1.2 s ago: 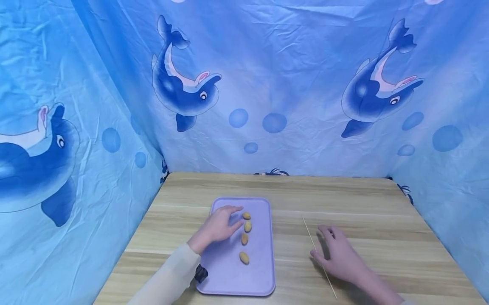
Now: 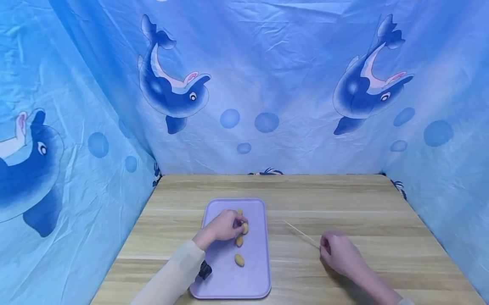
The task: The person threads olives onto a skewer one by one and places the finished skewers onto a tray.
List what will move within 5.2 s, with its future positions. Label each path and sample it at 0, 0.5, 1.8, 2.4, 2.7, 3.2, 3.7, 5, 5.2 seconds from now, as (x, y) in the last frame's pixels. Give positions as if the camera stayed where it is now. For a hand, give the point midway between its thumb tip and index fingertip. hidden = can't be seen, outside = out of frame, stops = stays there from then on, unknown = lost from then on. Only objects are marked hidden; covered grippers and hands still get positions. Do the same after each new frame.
wooden skewer: (316, 245) (314, 229) (299, 219) (299, 220) (297, 220) (293, 221) (292, 219) (288, 211) (289, 211)
yellow-green olive: (244, 228) (247, 214) (249, 214) (249, 215) (249, 216) (248, 217) (247, 218) (242, 209) (243, 209)
left hand: (241, 228) (244, 216) (245, 218) (246, 219) (246, 220) (245, 221) (245, 222) (238, 210) (240, 211)
right hand: (321, 251) (316, 235) (303, 223) (300, 223) (298, 224) (294, 224) (293, 223) (294, 215) (295, 216)

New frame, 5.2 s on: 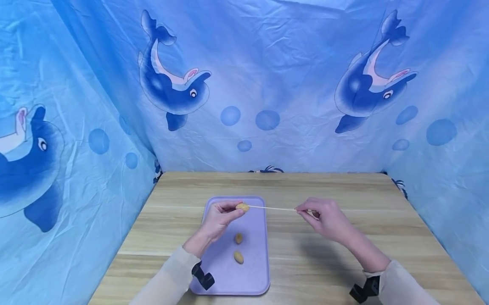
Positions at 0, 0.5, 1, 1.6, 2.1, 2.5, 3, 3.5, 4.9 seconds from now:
wooden skewer: (288, 209) (285, 208) (286, 209) (284, 209) (283, 209) (283, 210) (282, 211) (282, 212) (277, 209)
right hand: (294, 214) (292, 214) (292, 214) (290, 213) (289, 215) (290, 216) (290, 216) (289, 216) (284, 213)

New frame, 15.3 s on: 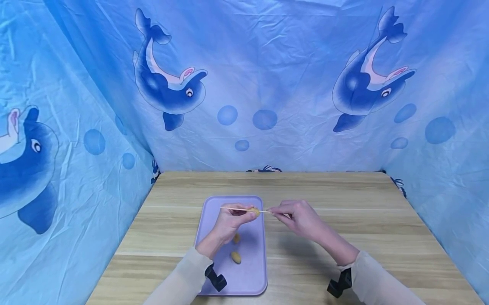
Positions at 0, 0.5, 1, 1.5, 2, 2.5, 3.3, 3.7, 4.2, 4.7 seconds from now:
wooden skewer: (264, 212) (264, 212) (261, 207) (261, 206) (261, 206) (260, 207) (258, 208) (256, 208) (254, 211) (253, 211)

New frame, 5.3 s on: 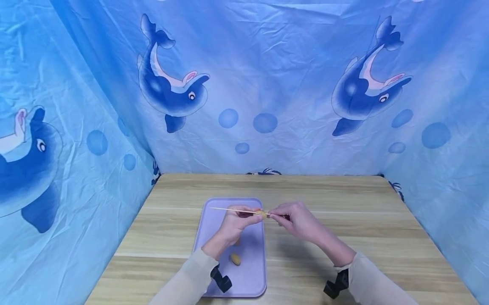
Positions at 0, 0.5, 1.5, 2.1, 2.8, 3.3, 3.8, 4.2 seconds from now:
wooden skewer: (254, 213) (264, 200) (279, 207) stops
yellow-green olive: (261, 214) (271, 202) (289, 211) stops
yellow-green olive: hidden hidden (236, 209) (235, 199) stops
left hand: (259, 216) (245, 209) (234, 210) (230, 202) stops
right hand: (265, 220) (276, 208) (295, 216) stops

